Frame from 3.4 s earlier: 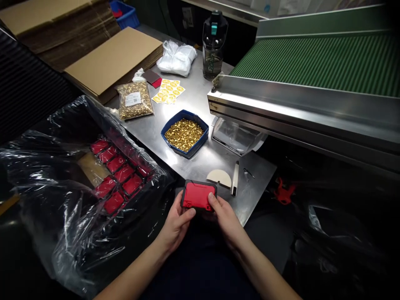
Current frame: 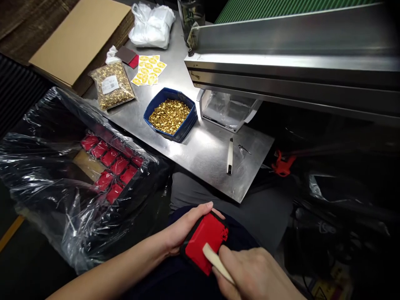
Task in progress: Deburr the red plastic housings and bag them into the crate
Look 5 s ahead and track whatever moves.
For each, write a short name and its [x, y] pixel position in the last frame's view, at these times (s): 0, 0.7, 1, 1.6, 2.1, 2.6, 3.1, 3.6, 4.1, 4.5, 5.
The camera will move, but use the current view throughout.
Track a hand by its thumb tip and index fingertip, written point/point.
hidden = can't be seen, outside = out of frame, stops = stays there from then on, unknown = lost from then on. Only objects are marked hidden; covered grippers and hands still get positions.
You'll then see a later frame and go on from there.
red plastic housing with black rim: [206, 242] [202, 240] [202, 241] [203, 243] [201, 241] [201, 236] stops
cream half-round deburring pad: [217, 262] [223, 242] [222, 248] [221, 255] [223, 250] [206, 252] [218, 252] [207, 232] [213, 252] [217, 236] [212, 244]
right hand: [226, 259]/[225, 268] [221, 252]/[218, 252] [221, 255]/[216, 252] [219, 251]/[214, 252] [219, 257]/[216, 259] [216, 265]/[219, 265] [213, 255]/[217, 253] [213, 246]/[216, 243] [216, 256]/[218, 257] [218, 250]/[217, 250] [218, 255]/[216, 253]

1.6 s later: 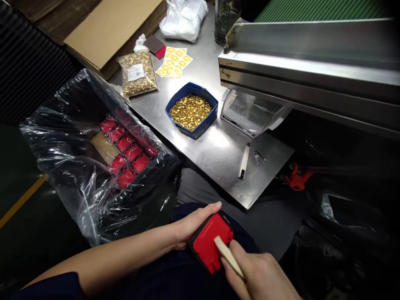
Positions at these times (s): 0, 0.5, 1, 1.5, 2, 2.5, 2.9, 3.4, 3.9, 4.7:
red plastic housing with black rim: [211, 242] [209, 239] [210, 235] [212, 236] [210, 235] [212, 234] [209, 233] [211, 233] [211, 239] [201, 209]
cream half-round deburring pad: [229, 257] [231, 252] [211, 252] [221, 255] [212, 233] [216, 254] [221, 238] [215, 245] [221, 268] [223, 148]
left hand: [219, 200]/[229, 224] [219, 199]/[228, 224] [226, 202]/[232, 228] [226, 200]/[233, 226] [225, 200]/[229, 226] [222, 198]/[230, 222] [220, 198]/[229, 220] [220, 197]/[228, 218] [222, 201]/[230, 222] [202, 189]/[210, 189]
right hand: [227, 252]/[222, 252] [226, 258]/[223, 260] [222, 265]/[226, 266] [221, 255]/[224, 254] [221, 246]/[224, 244] [223, 257]/[224, 258] [226, 251]/[225, 251] [225, 256]/[223, 253] [225, 261]/[226, 262] [239, 148]/[244, 149]

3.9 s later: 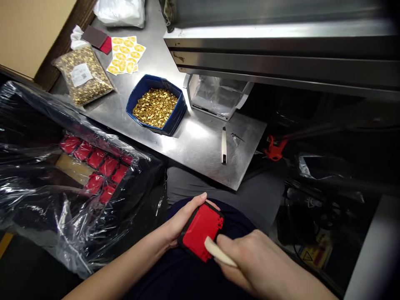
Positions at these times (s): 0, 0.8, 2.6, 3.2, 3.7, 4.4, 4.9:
red plastic housing with black rim: [201, 232] [188, 202] [158, 203] [156, 216] [173, 210] [186, 202] [203, 165]
cream half-round deburring pad: [219, 253] [201, 138] [198, 132] stops
orange air blow gun: [275, 148] [275, 148] [190, 218] [204, 209] [281, 206] [272, 146] hidden
left hand: [206, 191]/[218, 209] [185, 185]/[195, 182] [143, 192]/[157, 182] [145, 218]/[159, 188] [163, 192]/[179, 188] [184, 192]/[189, 182] [203, 147]/[205, 148]
right hand: [218, 247]/[219, 248] [210, 135]/[217, 134] [203, 221]/[200, 214] [210, 218]/[224, 214] [279, 203]/[278, 185] [274, 147]/[276, 142] unknown

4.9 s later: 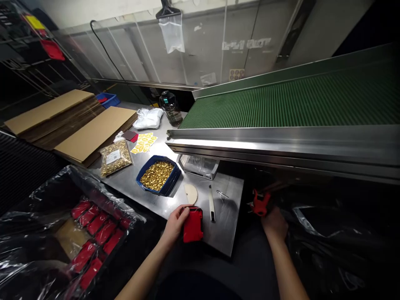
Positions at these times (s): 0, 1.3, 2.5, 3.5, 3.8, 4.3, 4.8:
red plastic housing with black rim: [193, 225] [201, 219] stops
clear plastic bag: hidden [182, 168] [208, 187] [204, 177] [207, 215] [233, 248] [240, 246]
clear plastic bag: hidden hidden hidden hidden [200, 197] [211, 191] [206, 172]
left hand: [190, 208]/[194, 208] [170, 190]/[173, 181] [195, 172]/[193, 173] [178, 163]/[175, 163] [206, 228]/[206, 210] [205, 184]/[204, 178] [215, 161]/[211, 158]

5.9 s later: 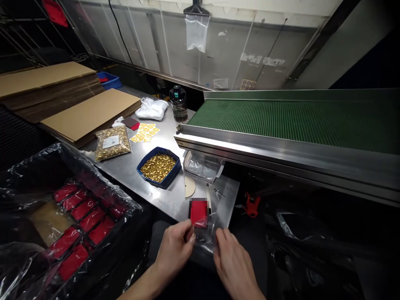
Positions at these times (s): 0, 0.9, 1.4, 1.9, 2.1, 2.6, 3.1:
red plastic housing with black rim: [199, 213] [212, 219] [195, 257] [191, 264] [188, 263] [201, 256] [209, 228]
clear plastic bag: [204, 233] [183, 247] [184, 248] [190, 251] [188, 253] [191, 238] [210, 218]
left hand: [191, 234]/[186, 244] [175, 239]/[168, 267] [180, 240]/[175, 255] [184, 243]/[182, 249] [186, 239]/[189, 245] [196, 246]/[201, 249] [196, 235]/[199, 234]
right hand: [216, 242]/[216, 247] [212, 229]/[219, 216] [207, 275]/[197, 259] [208, 277]/[192, 261] [208, 284]/[191, 269] [199, 266]/[202, 257] [212, 237]/[213, 225]

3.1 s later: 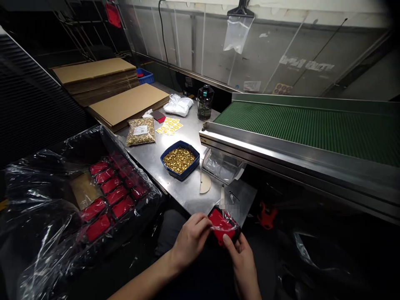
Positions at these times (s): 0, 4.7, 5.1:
black crate with plastic liner: [91, 198] [92, 203] [65, 210]
left hand: [210, 229]/[214, 229] [48, 228]/[51, 231] [39, 225]/[22, 229]
right hand: [226, 235]/[226, 224] [139, 198]/[143, 201] [127, 204]/[132, 207]

